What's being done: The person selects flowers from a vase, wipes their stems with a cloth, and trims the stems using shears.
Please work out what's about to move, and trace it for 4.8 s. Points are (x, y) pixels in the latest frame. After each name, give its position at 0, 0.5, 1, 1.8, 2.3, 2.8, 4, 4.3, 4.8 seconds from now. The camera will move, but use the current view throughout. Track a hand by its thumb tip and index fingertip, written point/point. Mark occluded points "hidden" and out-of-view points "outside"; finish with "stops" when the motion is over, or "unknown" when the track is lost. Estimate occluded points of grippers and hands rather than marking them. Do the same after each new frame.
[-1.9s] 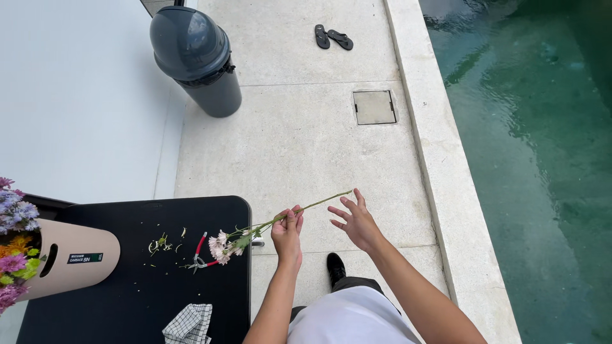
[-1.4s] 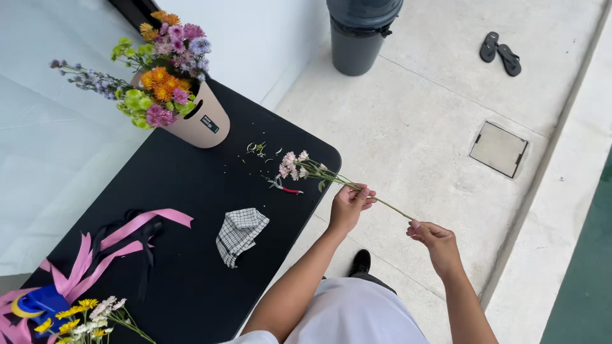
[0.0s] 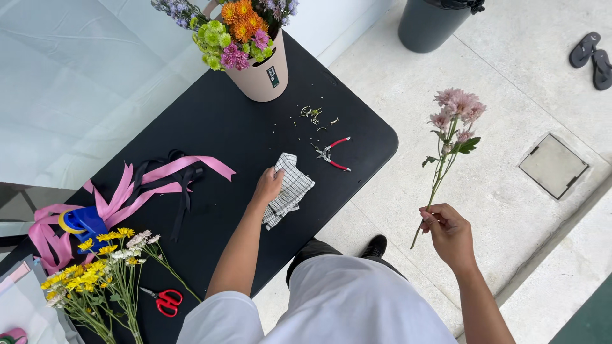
pale pink chrysanthemum stem: (445, 161) (527, 131) outside outside outside outside outside outside outside
black-and-white checkered cloth: (287, 189) (394, 184) (479, 216) (479, 238) (481, 243) (499, 254) (471, 222) (430, 216) (269, 189)
left hand: (282, 169)/(280, 176) (372, 165)/(383, 161) (482, 226)/(494, 207) (487, 213)/(478, 230) (493, 220)/(485, 235) (502, 229)/(488, 245) (472, 217)/(457, 232) (431, 203)/(432, 214) (270, 191)/(262, 187)
right hand: (424, 213)/(421, 213) (462, 196)/(458, 191) (512, 194)/(509, 189) (542, 203)/(545, 202) (566, 213)/(569, 216) (574, 216)/(574, 210) (546, 188)/(546, 181) (566, 178)/(567, 171) (503, 177)/(501, 172)

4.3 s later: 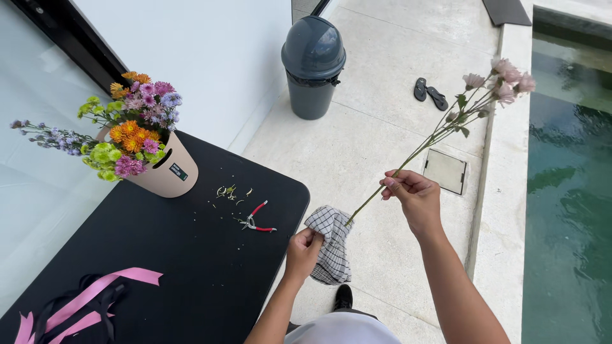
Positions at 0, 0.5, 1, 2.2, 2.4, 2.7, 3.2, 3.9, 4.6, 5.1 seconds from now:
pale pink chrysanthemum stem: (432, 138) (385, 141) (244, 168) outside outside (126, 334) (159, 287) (172, 279) (184, 283) (171, 286)
black-and-white checkered cloth: (330, 244) (200, 279) (200, 296) (193, 298) stops
red-handled pruning shears: (255, 221) (255, 221) (255, 221) (255, 221) (255, 221) (247, 223) (234, 218) (239, 216) stops
left hand: (323, 232)/(327, 241) (195, 280)/(188, 280) (208, 297)/(196, 288) (187, 262)/(186, 269) (186, 259)/(184, 269) (193, 250)/(189, 263) (208, 218)/(205, 232) (218, 214)/(215, 227) (223, 221)/(220, 233) (218, 227)/(213, 237)
right hand: (386, 180)/(386, 175) (350, 193)/(348, 190) (252, 226)/(250, 233) (259, 239)/(247, 214) (265, 236)/(249, 215) (252, 233)/(250, 220) (242, 228)/(232, 221) (246, 226)/(237, 221) (249, 228)/(241, 228) (246, 224)/(241, 215)

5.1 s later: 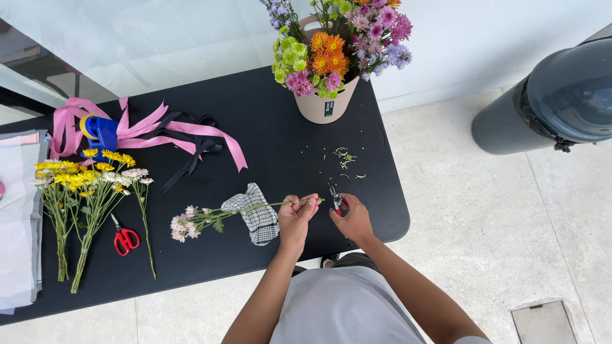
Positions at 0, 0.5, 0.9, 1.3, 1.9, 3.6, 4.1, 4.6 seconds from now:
pale pink chrysanthemum stem: (241, 210) (187, 207) (196, 200) (219, 190) (172, 197) (145, 211) stops
left hand: (312, 199)/(301, 203) (288, 228)/(278, 221) (269, 247)/(270, 238) (264, 260)/(258, 250) (187, 271)/(182, 267) (197, 277)/(197, 276) (245, 334)/(247, 333) (261, 262)/(263, 264)
right hand: (333, 212)/(338, 198) (338, 199)/(343, 185) (315, 193)/(314, 185) (237, 236)/(231, 229) (172, 239)/(170, 237) (282, 301)/(284, 306) unknown

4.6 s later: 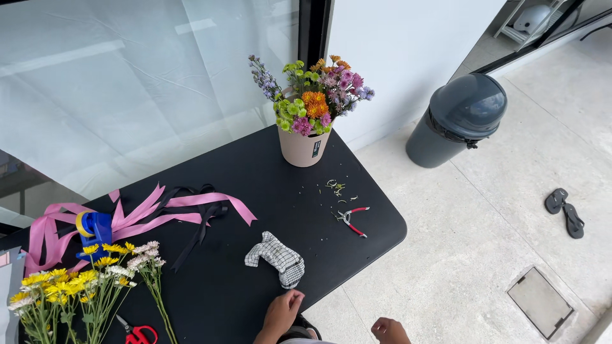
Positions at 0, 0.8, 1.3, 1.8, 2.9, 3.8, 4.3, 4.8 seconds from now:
orange chrysanthemum stem: (315, 104) (315, 104) (315, 104) (315, 104) (298, 77) (307, 71) (306, 82) (313, 39)
left hand: (301, 297)/(302, 301) (297, 281)/(301, 283) (323, 251)/(326, 252) (316, 235)/(319, 236) (306, 159)/(310, 159) (285, 92)/(287, 83) (280, 92)/(288, 75) (300, 85)/(300, 77)
right hand: (373, 321)/(374, 324) (344, 235)/(345, 237) (332, 112)/(329, 112) (309, 87)/(305, 91) (307, 85)/(302, 83) (321, 79)/(310, 80) (323, 82)/(306, 80) (321, 47)/(304, 41)

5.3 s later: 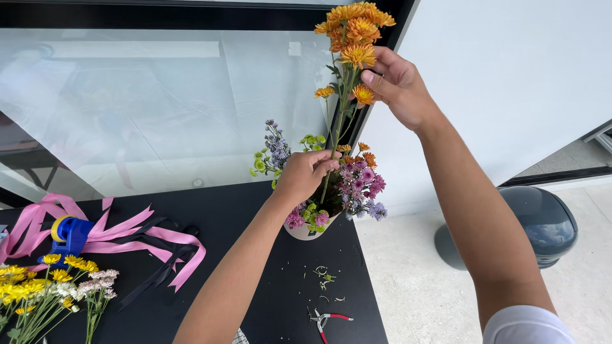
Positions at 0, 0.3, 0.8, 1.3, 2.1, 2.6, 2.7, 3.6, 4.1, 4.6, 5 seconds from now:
orange chrysanthemum stem: (344, 96) (330, 104) (352, 187) (390, 316) outside outside outside outside outside outside outside
left hand: (332, 162)/(339, 154) (331, 171)/(337, 159) (349, 260)/(356, 248) outside outside outside outside outside outside outside outside/(245, 337)
right hand: (364, 77)/(359, 56) (362, 151)/(362, 119) (348, 243)/(353, 226) outside/(378, 343) outside outside outside outside outside outside outside

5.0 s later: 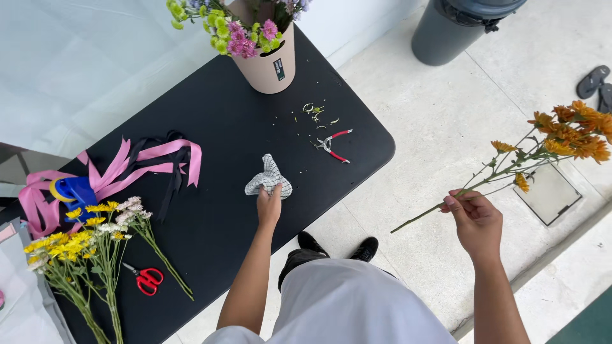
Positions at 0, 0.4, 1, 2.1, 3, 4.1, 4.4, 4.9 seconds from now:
black-and-white checkered cloth: (269, 181) (429, 189) (495, 209) (486, 232) (493, 212) (347, 171) (291, 151) (309, 155)
orange chrysanthemum stem: (507, 170) (582, 135) outside outside outside outside outside (560, 147)
left hand: (281, 183)/(268, 180) (427, 186)/(428, 174) (524, 205)/(498, 221) (491, 206)/(495, 219) (484, 204)/(468, 221) (342, 163)/(345, 166) (298, 149)/(286, 144) (408, 196)/(419, 195)
right hand: (448, 199)/(453, 200) (518, 168)/(518, 165) (569, 163)/(572, 159) (582, 176)/(584, 169) (587, 183)/(589, 177) (611, 212)/outside (558, 198)/(561, 192) (530, 166)/(524, 160)

